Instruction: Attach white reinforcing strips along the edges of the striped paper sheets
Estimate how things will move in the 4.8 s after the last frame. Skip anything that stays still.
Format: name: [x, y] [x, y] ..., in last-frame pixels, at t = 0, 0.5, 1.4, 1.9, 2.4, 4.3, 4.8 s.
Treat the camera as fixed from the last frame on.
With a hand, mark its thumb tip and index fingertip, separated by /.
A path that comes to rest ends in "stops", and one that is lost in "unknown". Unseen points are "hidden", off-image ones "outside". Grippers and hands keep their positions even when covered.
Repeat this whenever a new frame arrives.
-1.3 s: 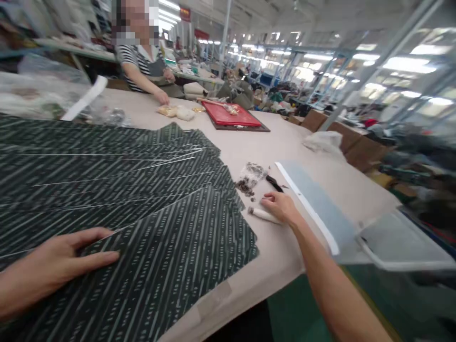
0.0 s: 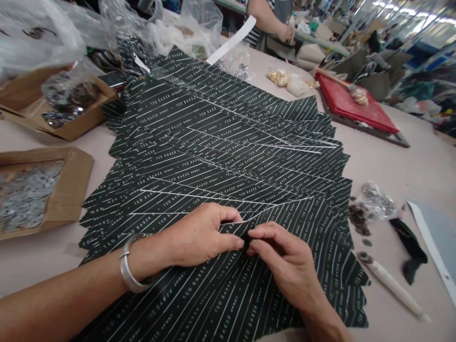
dark striped sheet with white strip: [232, 283] [230, 289] [234, 297] [237, 315] [238, 336] hidden hidden
left hand: [243, 243]/[240, 241] [243, 243]/[241, 244] [243, 245]/[239, 249] [232, 265]/[234, 274] [233, 288]/[230, 301] unknown
right hand: [254, 242]/[249, 238] [250, 242]/[247, 240] [254, 246]/[248, 232] [254, 266]/[250, 267] [259, 287]/[253, 290] [27, 184]/[31, 189] outside

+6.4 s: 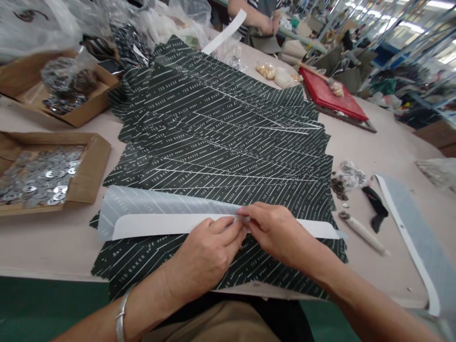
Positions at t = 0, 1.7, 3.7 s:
dark striped sheet with white strip: [224, 242] hidden [211, 239]
white-handled metal-tipped tool: [363, 233] hidden [269, 221]
right hand: [251, 222]/[238, 220] [358, 221]/[351, 217] [304, 188]/[295, 197]

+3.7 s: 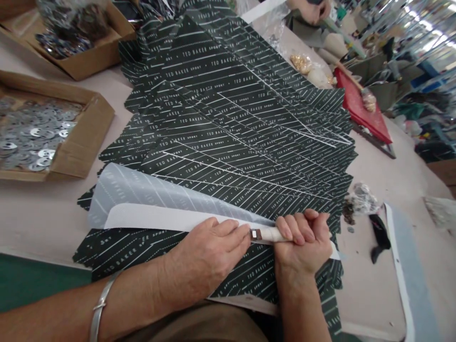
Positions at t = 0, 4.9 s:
dark striped sheet with white strip: [210, 242] outside
white-handled metal-tipped tool: [276, 235] [401, 228]
right hand: [329, 211]/[315, 219] [398, 249]/[403, 254]

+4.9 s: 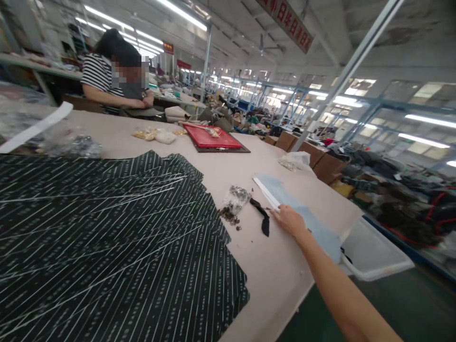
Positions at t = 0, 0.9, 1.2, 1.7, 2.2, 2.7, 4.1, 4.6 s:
dark striped sheet with white strip: [299, 214] hidden hidden [247, 203] stops
dark striped sheet: [157, 294] [153, 332] [150, 327] outside outside outside outside outside
white-handled metal-tipped tool: [269, 197] hidden hidden [283, 222] stops
small dark metal snap: hidden hidden hidden hidden [235, 230] [141, 315] outside outside

